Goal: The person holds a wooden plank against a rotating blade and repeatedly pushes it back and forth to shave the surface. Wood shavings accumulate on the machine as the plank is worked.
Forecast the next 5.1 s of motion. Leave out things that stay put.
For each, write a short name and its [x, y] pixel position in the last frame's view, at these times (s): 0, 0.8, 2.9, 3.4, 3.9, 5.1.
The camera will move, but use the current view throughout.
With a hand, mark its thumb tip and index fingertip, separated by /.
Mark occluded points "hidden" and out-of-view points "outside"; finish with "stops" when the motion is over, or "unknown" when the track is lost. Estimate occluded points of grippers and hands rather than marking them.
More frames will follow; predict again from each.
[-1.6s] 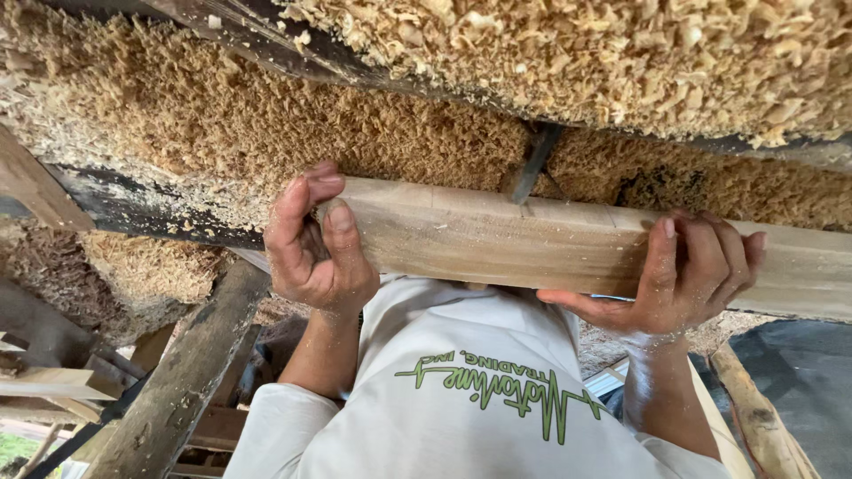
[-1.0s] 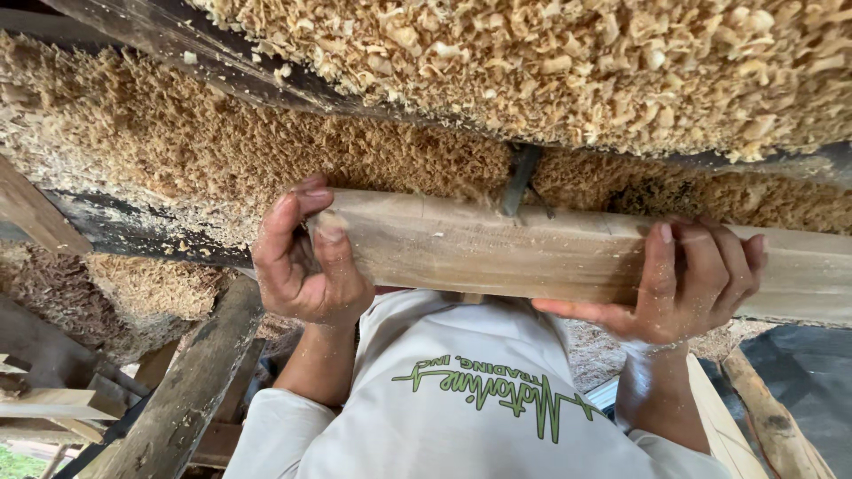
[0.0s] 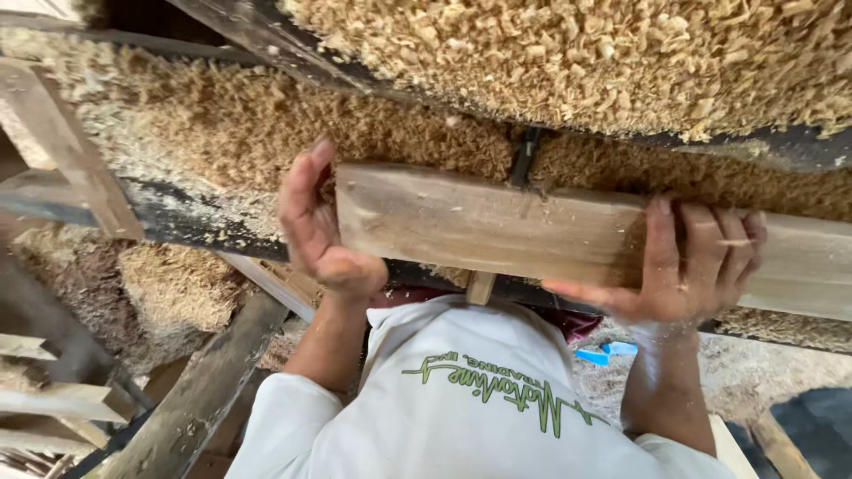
long wooden plank: [592, 241] [563, 262] [436, 346] [561, 241] [557, 228] [579, 220]
left hand: [325, 281]/[302, 165] [395, 224]/[353, 192] [348, 345]/[330, 262] [390, 221]/[361, 188] [393, 198]/[376, 173] [396, 172]/[379, 146]
right hand: [546, 278]/[649, 191] [602, 306]/[681, 247] unknown

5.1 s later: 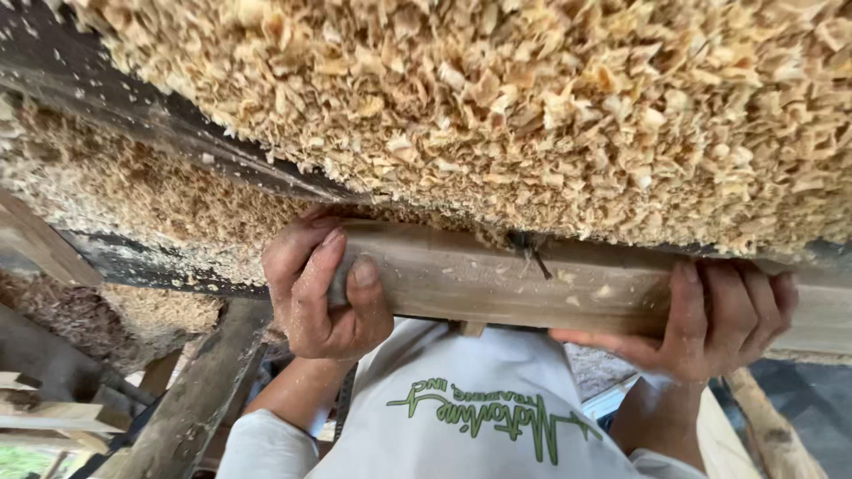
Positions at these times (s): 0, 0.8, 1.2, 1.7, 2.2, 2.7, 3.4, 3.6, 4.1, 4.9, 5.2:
long wooden plank: [592, 289] [580, 296] [581, 287] [594, 281] [605, 339] [594, 294] [606, 295] [629, 318] [599, 290] [614, 311] [620, 314]
left hand: [358, 250]/[331, 219] [364, 269]/[348, 261] [365, 270]/[351, 257] [360, 253]/[349, 245] [372, 266]/[347, 254] [376, 264]/[358, 257] [376, 254]/[357, 245] [372, 238]/[350, 224] [379, 239]/[364, 230] [381, 233]/[359, 219] [366, 239]/[339, 227]
right hand: [558, 323]/[674, 251] [557, 328]/[668, 268] [569, 328]/[673, 267] [570, 326]/[678, 265] [571, 332]/[667, 259] [571, 332]/[683, 273] [570, 328]/[686, 265] [564, 318]/[690, 247] [602, 317]/[701, 267] [606, 297]/[703, 243] [616, 302]/[734, 241]

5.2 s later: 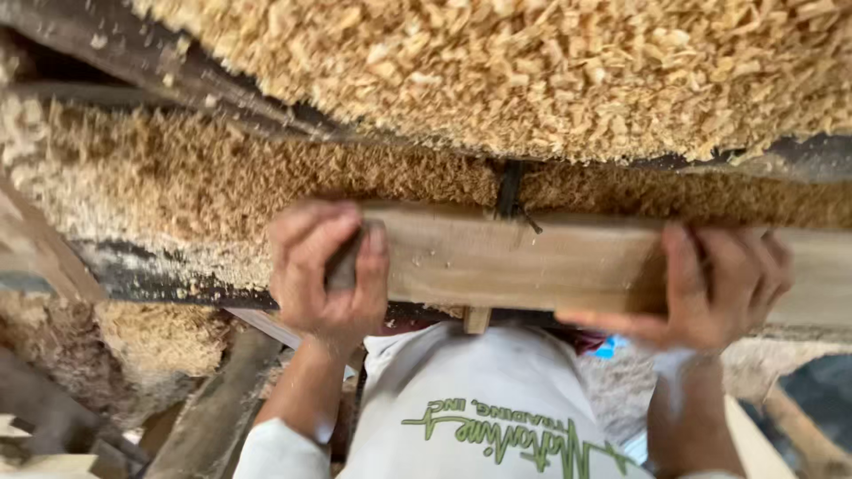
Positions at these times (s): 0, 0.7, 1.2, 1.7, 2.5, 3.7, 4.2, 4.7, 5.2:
long wooden plank: [592, 266] [587, 266] [586, 284] [567, 258] [578, 244] [739, 438] [640, 302] [614, 258] [613, 249]
left hand: [368, 216]/[345, 199] [344, 214]/[326, 201] [369, 224]/[354, 212] [382, 236]/[366, 229] [379, 226]/[364, 218] [416, 384]/[377, 356] [403, 292]/[375, 259] [412, 244]/[390, 221] [408, 230]/[386, 208]
right hand: [595, 273]/[684, 202] [554, 299]/[650, 213] [569, 320]/[656, 236] [594, 325]/[669, 245] [574, 314]/[664, 234] [584, 410]/[710, 332] [537, 335]/[631, 239] [535, 322]/[628, 229] [535, 320]/[632, 220]

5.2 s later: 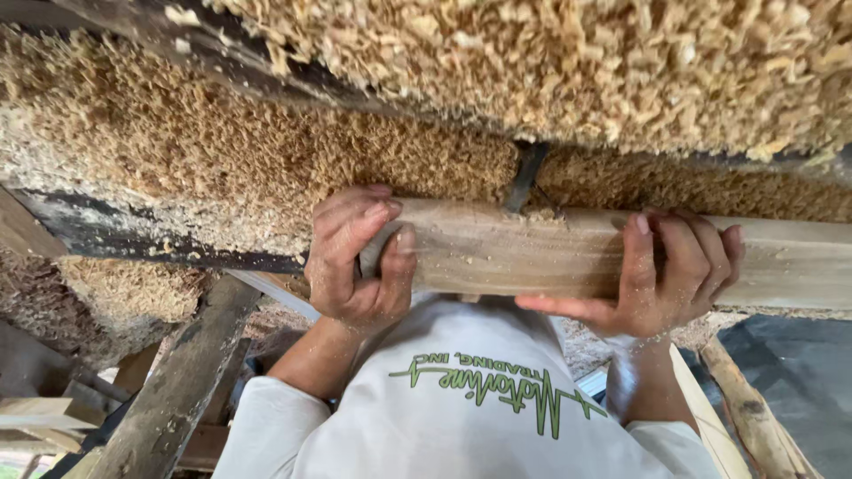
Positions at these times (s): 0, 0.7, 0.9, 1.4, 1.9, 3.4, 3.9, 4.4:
long wooden plank: [610, 257] [618, 250] [636, 248] [630, 267] [627, 259] [623, 265] [567, 267] [479, 323]
left hand: [402, 228]/[381, 209] [408, 210]/[387, 193] [413, 206]/[389, 188] [413, 232]/[395, 220] [419, 225]/[402, 213] [425, 224]/[404, 213] [435, 228]/[415, 214] [376, 242]/[346, 227]
right hand: [522, 305]/[630, 219] [530, 296]/[647, 212] [529, 294]/[653, 205] [533, 303]/[637, 222] [536, 302]/[643, 225] [530, 292]/[638, 211] [536, 276]/[620, 181] unknown

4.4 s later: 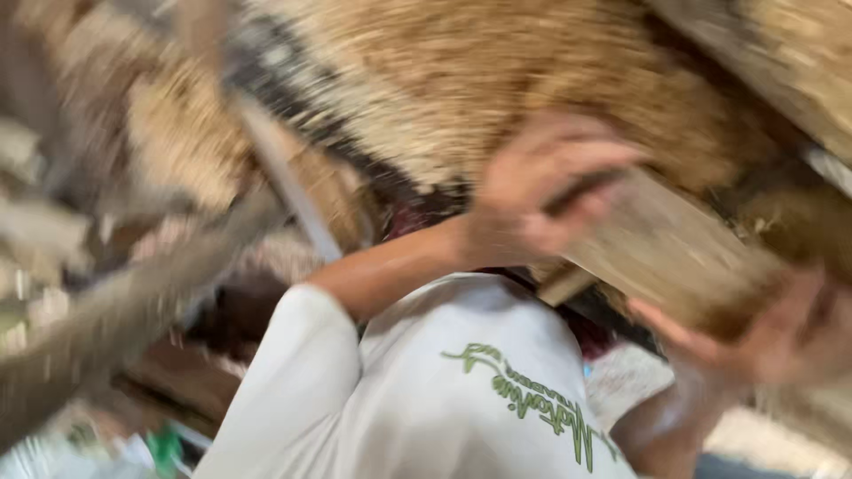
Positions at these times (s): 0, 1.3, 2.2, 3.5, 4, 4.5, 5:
long wooden plank: [726, 286] [790, 288] [800, 306] [810, 371] [845, 331] [795, 330] [804, 319]
left hand: [631, 165]/[646, 130] [638, 164]/[654, 135] [656, 182]/[677, 159] [644, 191]/[664, 167] [694, 194]/[721, 169] [635, 242]/[693, 180] [625, 247]/[703, 169]

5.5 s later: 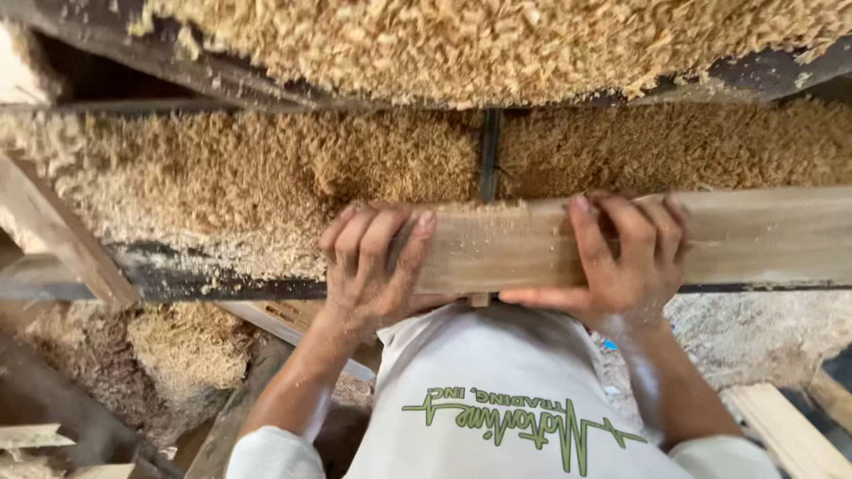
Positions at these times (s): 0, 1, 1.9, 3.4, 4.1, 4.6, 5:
long wooden plank: [619, 242] [600, 247] [572, 234] [551, 274] [509, 267] [662, 240] [726, 224]
left hand: [448, 238]/[432, 177] [437, 267]/[404, 205] [446, 284]/[412, 215] [473, 312]/[411, 260] [471, 298]/[371, 265] [473, 277]/[421, 186] [452, 262]/[423, 171]
right hand: [506, 267]/[586, 168] [528, 274]/[590, 186] [488, 293]/[551, 197] [531, 306]/[552, 227] [516, 288]/[548, 193] [560, 248]/[622, 144] [546, 252]/[621, 146]

